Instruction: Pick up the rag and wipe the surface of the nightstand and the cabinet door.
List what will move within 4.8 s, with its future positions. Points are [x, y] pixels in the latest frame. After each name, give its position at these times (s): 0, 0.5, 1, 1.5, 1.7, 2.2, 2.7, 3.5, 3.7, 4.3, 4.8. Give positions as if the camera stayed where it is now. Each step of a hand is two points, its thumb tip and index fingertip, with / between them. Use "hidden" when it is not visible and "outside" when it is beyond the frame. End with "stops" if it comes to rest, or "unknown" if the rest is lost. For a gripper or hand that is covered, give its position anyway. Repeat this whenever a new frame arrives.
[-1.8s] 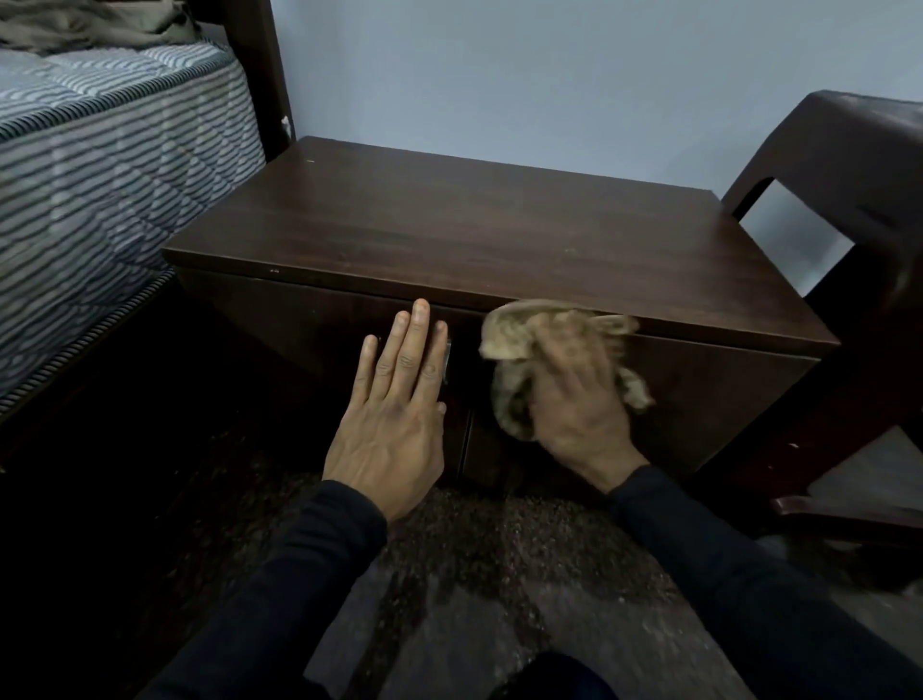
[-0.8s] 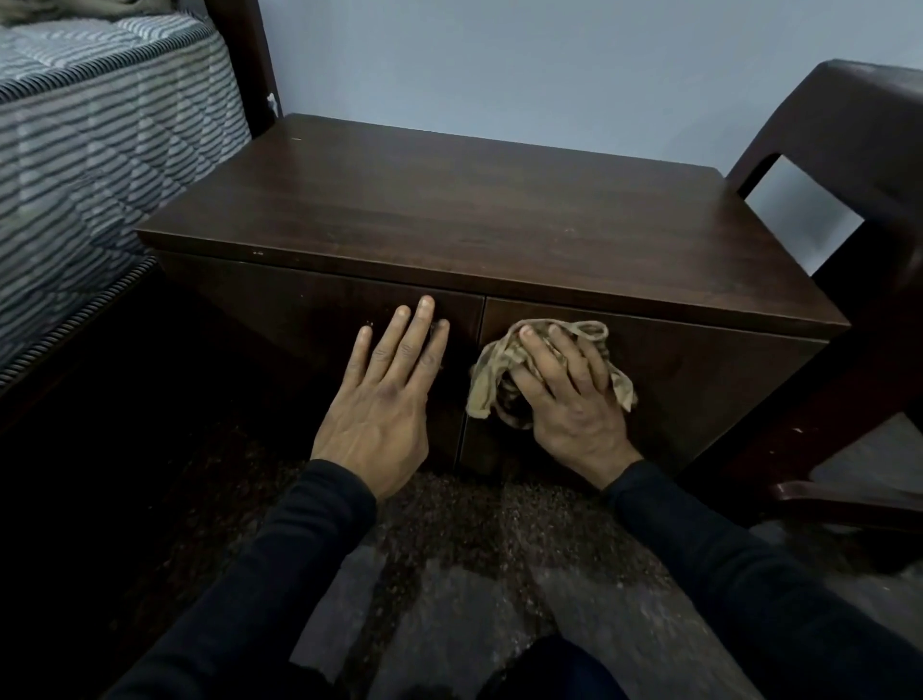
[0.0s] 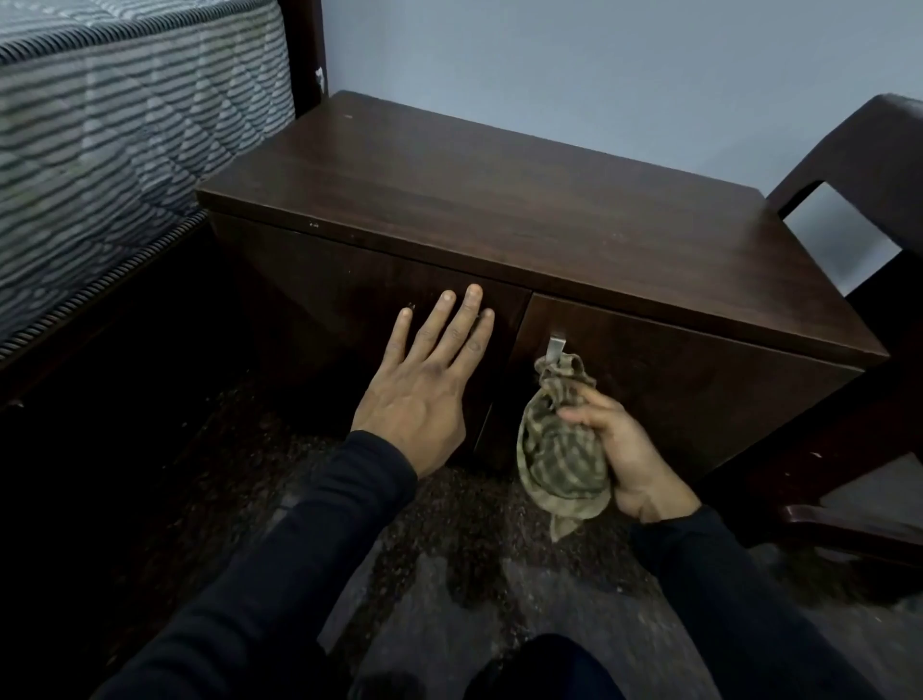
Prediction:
beige checkered rag: [562, 447] [586, 358] [588, 391] [555, 426] [539, 427] [560, 428] [578, 355] [441, 314] [436, 327] [485, 349] [465, 343]
left hand: [447, 382]/[480, 304] [444, 385]/[482, 307] [468, 390]/[480, 307] [474, 393]/[482, 307] [472, 393]/[480, 308] [460, 391]/[480, 308] [442, 392]/[481, 305] [338, 334]/[367, 237] [318, 376]/[342, 287] [307, 379]/[341, 289] [311, 381]/[340, 290]
right hand: [559, 407]/[542, 385] [587, 366]/[606, 359] [586, 404]/[586, 390] [561, 377]/[562, 369] [564, 373]/[567, 351] [563, 377]/[570, 355] [595, 345]/[597, 321] [454, 337]/[449, 310] [454, 347]/[445, 319] [430, 380]/[408, 354] [471, 350]/[461, 310]

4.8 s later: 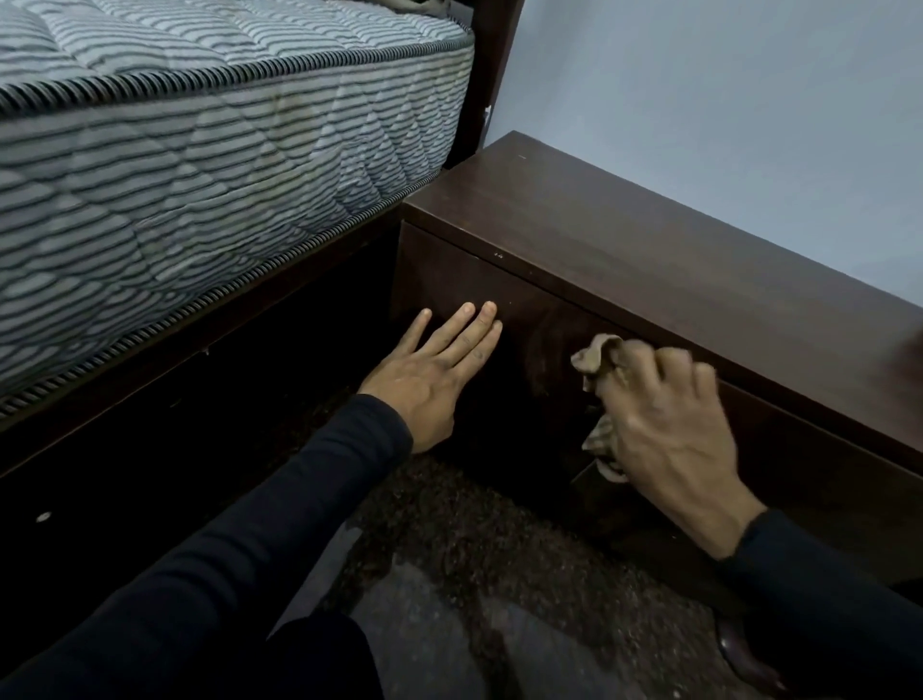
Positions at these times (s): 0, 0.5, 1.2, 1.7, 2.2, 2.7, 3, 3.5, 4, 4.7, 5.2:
beige checkered rag: [601, 397] [566, 395] [614, 435] [602, 408] [576, 493] [568, 492] [598, 495] [583, 431] [614, 453] [695, 362] [539, 338]
left hand: [442, 394]/[494, 317] [446, 394]/[496, 316] [505, 399]/[564, 337] [505, 402]/[566, 340] [502, 404]/[562, 339] [501, 406]/[564, 337] [500, 407]/[563, 337] [492, 386]/[554, 330] [526, 424]/[534, 337] [517, 308]/[573, 255] [434, 386]/[457, 315]
right hand: [609, 406]/[602, 363] [575, 404]/[576, 384] [620, 441]/[613, 394] [632, 429]/[614, 370] [612, 448]/[625, 405] [609, 440]/[588, 397] [639, 432]/[618, 406] [593, 424]/[589, 380] [647, 415]/[624, 359] [681, 375]/[708, 295] [529, 415]/[527, 357]

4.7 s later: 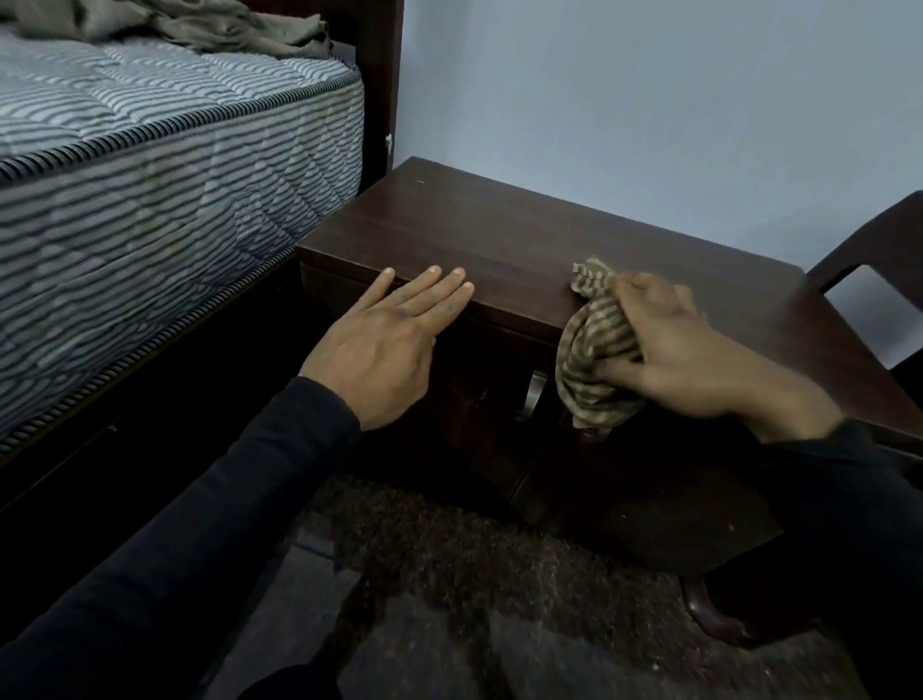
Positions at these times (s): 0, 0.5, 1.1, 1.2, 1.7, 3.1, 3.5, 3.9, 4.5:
beige checkered rag: [596, 354] [460, 354] [420, 364] [425, 288] [366, 260] [562, 386] [573, 394] [619, 460] [639, 414]
left hand: [423, 332]/[465, 275] [366, 418]/[375, 346] [344, 402]/[342, 331] [328, 388]/[321, 317] [316, 391]/[299, 316] [462, 378]/[507, 306] [467, 381]/[508, 309] [478, 409]/[501, 343] [476, 407]/[490, 339]
right hand: [581, 370]/[600, 290] [465, 428]/[451, 374] [443, 395]/[418, 349] [431, 351]/[411, 297] [379, 322]/[349, 269] [556, 438]/[561, 385] [586, 431]/[586, 372] [642, 483]/[624, 441] [656, 428]/[661, 382]

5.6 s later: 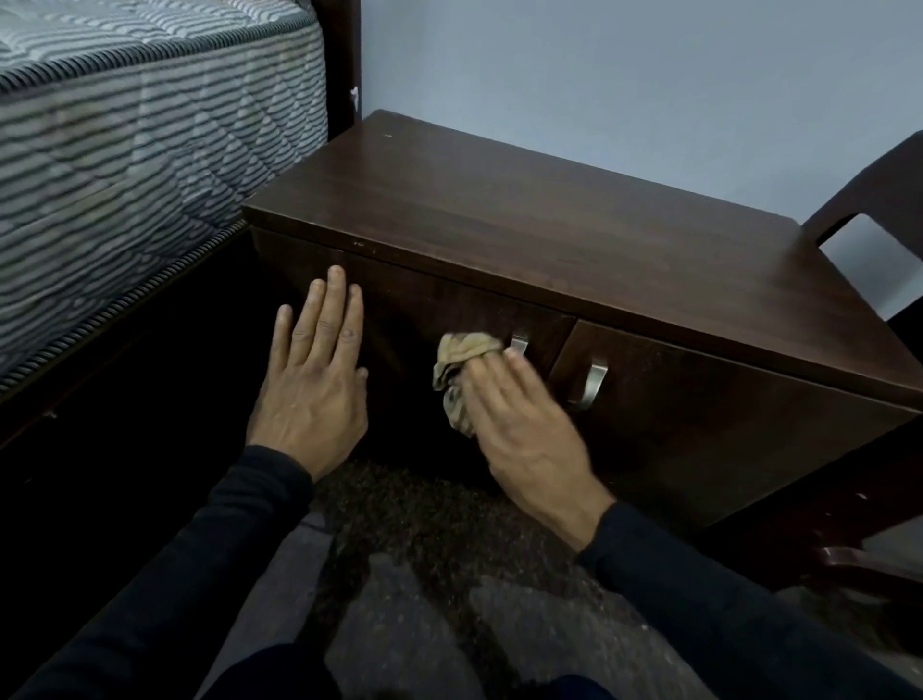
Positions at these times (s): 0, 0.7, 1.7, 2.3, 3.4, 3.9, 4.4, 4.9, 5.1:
beige checkered rag: [464, 372] [519, 373] [590, 430] [620, 424] [637, 386] [551, 437] [471, 368] [465, 383] [462, 407]
left hand: [357, 368]/[344, 287] [408, 388]/[412, 309] [466, 393]/[470, 309] [461, 395]/[462, 304] [441, 387]/[472, 300] [445, 394]/[495, 327] [401, 412]/[414, 331] stops
right hand: [496, 400]/[489, 344] [536, 413]/[527, 366] [620, 438]/[606, 415] [642, 443]/[649, 401] [637, 430]/[653, 377] [608, 464]/[586, 416] [519, 397]/[496, 344] [500, 413]/[486, 365] [499, 428]/[482, 382]

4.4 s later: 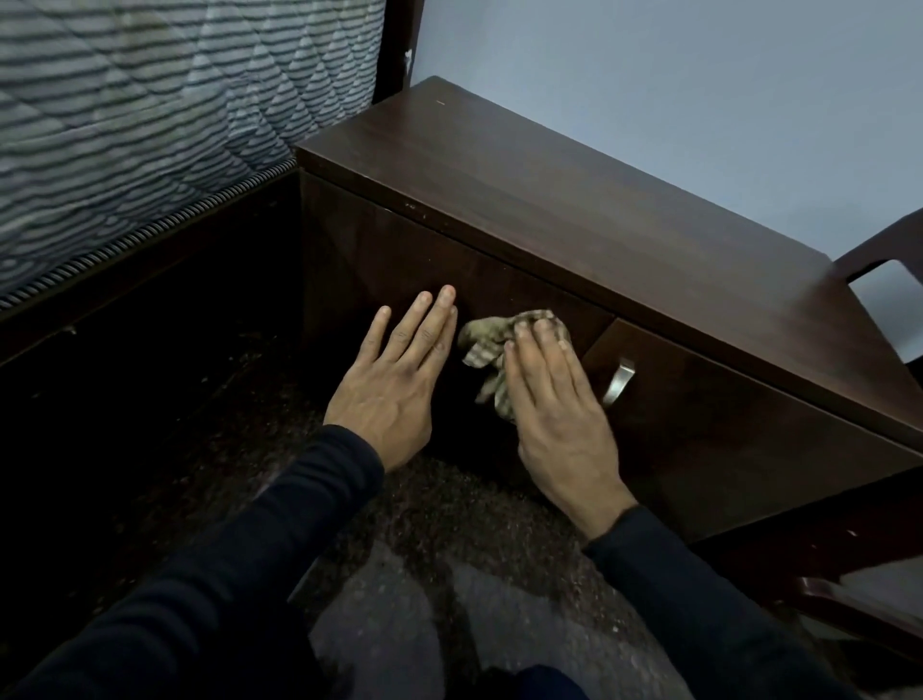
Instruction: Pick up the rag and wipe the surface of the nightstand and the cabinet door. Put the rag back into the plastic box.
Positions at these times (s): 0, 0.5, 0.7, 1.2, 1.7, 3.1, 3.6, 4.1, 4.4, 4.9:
beige checkered rag: [499, 351] [489, 366] [481, 389] [538, 387] [549, 387] [473, 385] [570, 447] [590, 433] [803, 435] outside
left hand: [422, 385]/[448, 305] [422, 385]/[450, 301] [423, 384]/[450, 299] [420, 389]/[449, 301] [424, 391]/[448, 301] [316, 363]/[339, 289] [381, 388]/[407, 310] [489, 415]/[530, 339] [556, 444]/[597, 371] [801, 444]/[822, 313]
right hand: [543, 387]/[528, 331] [519, 400]/[512, 350] [514, 415]/[504, 367] [550, 420]/[569, 363] [552, 419]/[551, 360] [489, 414]/[482, 382] [621, 467]/[599, 448] [610, 478]/[595, 443] [760, 443]/[782, 428] outside

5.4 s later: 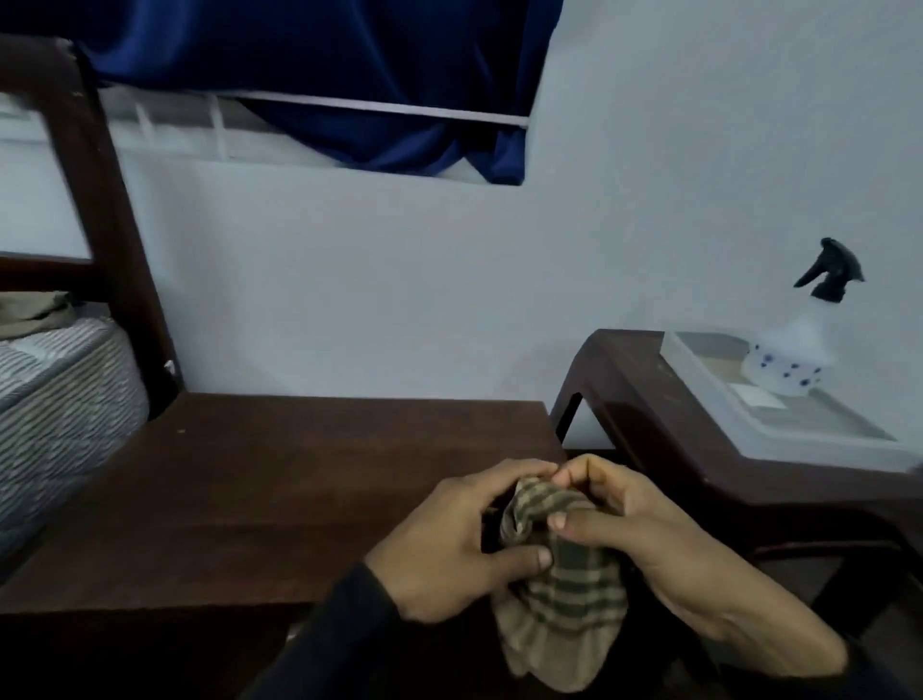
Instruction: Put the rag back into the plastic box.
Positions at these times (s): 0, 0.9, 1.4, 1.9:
beige checkered rag: [558, 585] [848, 321] [803, 414] [790, 374]
left hand: [549, 545]/[561, 468] [817, 323]/[796, 309] [771, 406]/[791, 370] [654, 304]/[638, 259]
right hand: [550, 534]/[550, 504] [857, 297]/[827, 298] [803, 370]/[788, 363] [739, 327]/[738, 337]

